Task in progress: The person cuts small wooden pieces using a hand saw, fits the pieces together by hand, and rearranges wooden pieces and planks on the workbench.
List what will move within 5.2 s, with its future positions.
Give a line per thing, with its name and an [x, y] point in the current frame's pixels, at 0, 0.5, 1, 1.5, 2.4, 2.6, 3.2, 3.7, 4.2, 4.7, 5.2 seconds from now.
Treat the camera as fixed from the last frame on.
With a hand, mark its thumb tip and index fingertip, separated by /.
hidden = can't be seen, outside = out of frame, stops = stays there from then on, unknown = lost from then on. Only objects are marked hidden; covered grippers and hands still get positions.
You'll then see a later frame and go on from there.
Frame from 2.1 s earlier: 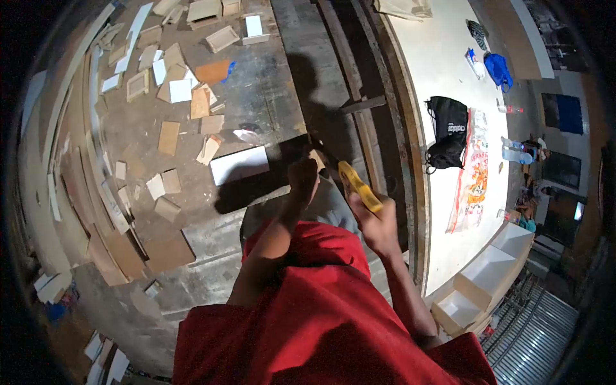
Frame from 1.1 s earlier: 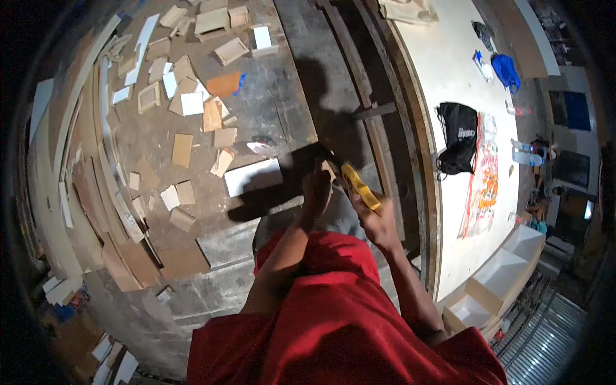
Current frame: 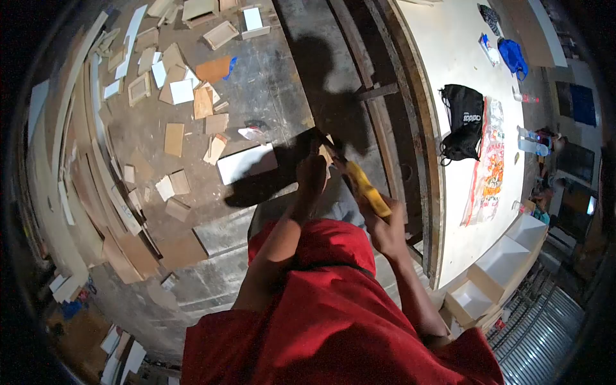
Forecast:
hand saw with yellow handle: [353, 170] [341, 165] [344, 162] [351, 183] [348, 182] [341, 175] [349, 167] [342, 171] [349, 171] [351, 177] [335, 166]
left hand: [324, 161]/[318, 158] [325, 162]/[318, 145] [325, 160]/[322, 139] [324, 160]/[322, 143] [322, 159]/[316, 144] [324, 158]/[322, 149] [327, 160]/[320, 157] [327, 160]/[320, 149] [321, 164]/[319, 159] [326, 162]/[322, 165] [325, 169]/[324, 169]
right hand: [363, 208]/[360, 203] [351, 196]/[356, 197] [355, 208]/[355, 200] [356, 215]/[356, 212] [353, 222]/[355, 216] [346, 216]/[347, 207] [356, 196]/[356, 190] [353, 201]/[353, 201] [361, 204]/[362, 202] [358, 215]/[361, 196] [344, 201]/[347, 195]

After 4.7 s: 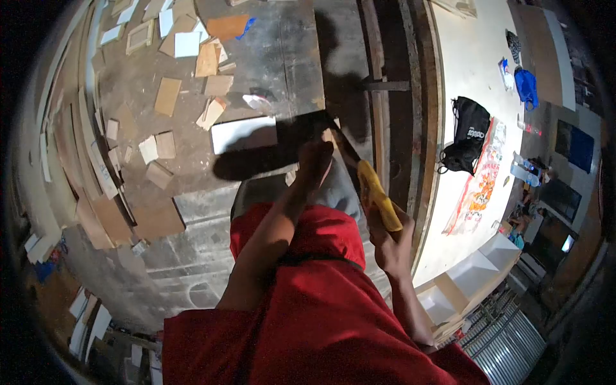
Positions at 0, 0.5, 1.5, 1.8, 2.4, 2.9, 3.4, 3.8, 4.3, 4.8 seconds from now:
hand saw with yellow handle: [365, 172] [348, 156] [354, 164] [352, 164] [358, 171] [354, 169] [361, 178] [360, 160] [360, 154] [349, 155]
left hand: [329, 148]/[325, 150] [326, 154]/[326, 154] [330, 143]/[331, 146] [323, 137]/[326, 139] [318, 146]/[317, 147] [317, 148]/[316, 143] [318, 148]/[318, 136] [324, 160]/[323, 141] [324, 145]/[328, 124] [323, 126]/[325, 105]
right hand: [366, 214]/[371, 194] [351, 196]/[354, 190] [358, 209]/[358, 209] [353, 210]/[353, 205] [356, 216]/[360, 213] [353, 210]/[357, 198] [360, 223]/[363, 208] [360, 204]/[361, 195] [358, 197]/[355, 184] [349, 191]/[348, 195]

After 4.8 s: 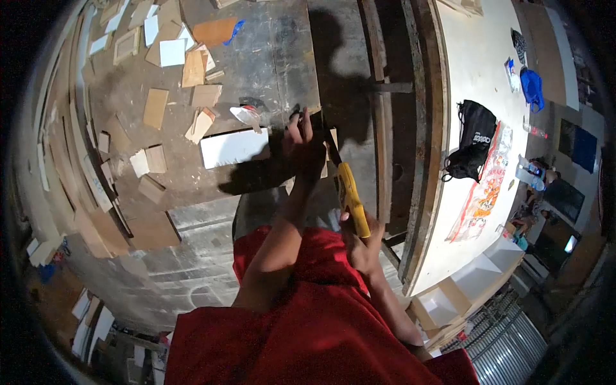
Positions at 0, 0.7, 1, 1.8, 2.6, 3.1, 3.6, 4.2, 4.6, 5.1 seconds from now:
hand saw with yellow handle: [346, 174] [376, 140] [349, 129] [354, 141] [343, 156] [331, 143] [348, 131] [344, 145] [397, 168] [443, 205]
small notched wooden piece: [327, 145] [329, 146] [329, 145] [346, 160] [326, 175] [316, 160] [321, 152] [332, 142] [331, 142] [333, 147]
left hand: [319, 137]/[321, 115] [316, 145]/[315, 137] [318, 134]/[317, 128] [339, 154]/[338, 164] [318, 174]/[321, 187] [316, 153]/[308, 148] [313, 154]/[306, 151] [319, 119]/[320, 105] [317, 116]/[314, 105] [319, 117]/[315, 107]
right hand: [344, 215]/[344, 218] [368, 177]/[366, 177] [344, 142]/[346, 145] [352, 166]/[348, 161] [334, 188]/[339, 174] [337, 169]/[337, 156] [334, 141]/[335, 141] [337, 153]/[335, 161] [406, 199]/[412, 186] [424, 245]/[439, 224]

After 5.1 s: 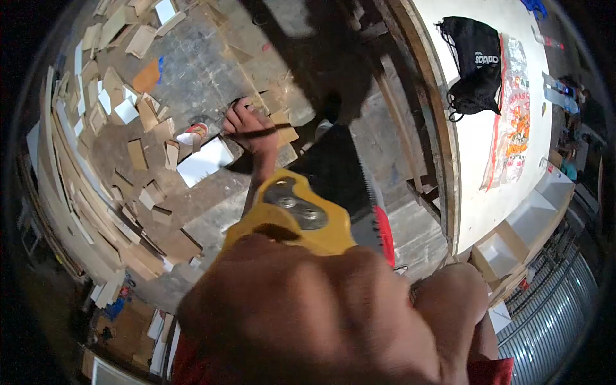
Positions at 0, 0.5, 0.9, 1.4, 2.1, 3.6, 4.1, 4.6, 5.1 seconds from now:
hand saw with yellow handle: [306, 200] [293, 111] [287, 133] [282, 138] [257, 142] [254, 123] [249, 132] [262, 135] [256, 135]
left hand: [254, 108]/[247, 100] [254, 114]/[246, 106] [247, 113]/[243, 106] [256, 110]/[249, 104] [268, 112]/[254, 105] [257, 105]/[244, 101] [256, 103]/[243, 99] [254, 109]/[243, 100] [290, 131]/[281, 119]
right hand: [261, 265]/[281, 236] [311, 163]/[322, 139] [303, 173]/[308, 170] [298, 173]/[308, 168] [267, 174]/[275, 176] [262, 153]/[272, 165] [261, 165]/[272, 179] [275, 166]/[286, 182] [269, 160]/[278, 179]

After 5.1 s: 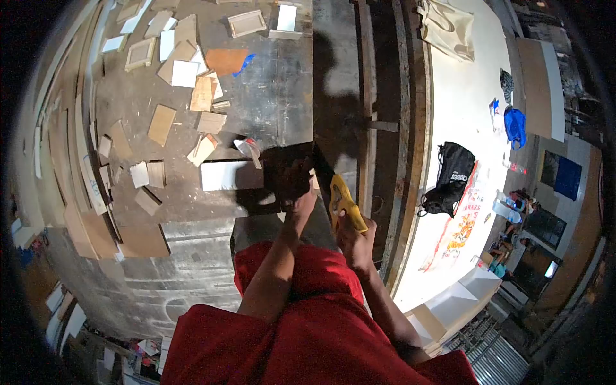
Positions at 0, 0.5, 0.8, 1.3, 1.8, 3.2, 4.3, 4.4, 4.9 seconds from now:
hand saw with yellow handle: [338, 187] [338, 191] [335, 195] [335, 196] [337, 191] [326, 173] [331, 178] [332, 179] [347, 189]
left hand: [307, 182]/[306, 170] [309, 189]/[310, 167] [299, 172]/[300, 157] [305, 169]/[307, 155] [307, 159]/[307, 148] [305, 150]/[296, 143] stops
right hand: [344, 210]/[341, 225] [342, 215]/[341, 230] [338, 220]/[337, 232] [338, 222]/[337, 232] [339, 218]/[337, 221] [325, 195]/[322, 205] [337, 196]/[334, 209] [335, 201]/[333, 214] [359, 225]/[365, 220]

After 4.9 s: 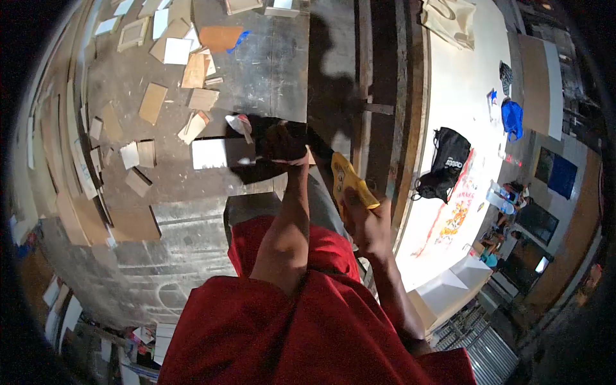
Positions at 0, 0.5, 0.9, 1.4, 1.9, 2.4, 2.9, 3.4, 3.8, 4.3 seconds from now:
hand saw with yellow handle: [341, 167] [332, 161] [332, 164] [339, 165] [336, 165] [330, 159] [330, 156] [322, 141] [321, 143] [333, 142]
left hand: [297, 126]/[287, 120] [295, 126]/[285, 120] [295, 127]/[286, 121] [293, 126]/[284, 120] [291, 127]/[281, 121] [293, 129]/[283, 122] [294, 134]/[284, 128] [296, 139]/[287, 133] [299, 144]/[290, 137] [303, 132]/[296, 126]
right hand: [353, 203]/[360, 199] [338, 183]/[337, 196] [341, 191]/[337, 203] [356, 184]/[354, 200] [345, 190]/[342, 200] [338, 183]/[337, 199] [335, 177]/[332, 193] [327, 160]/[325, 175] [323, 164]/[320, 175] [340, 150]/[340, 170]

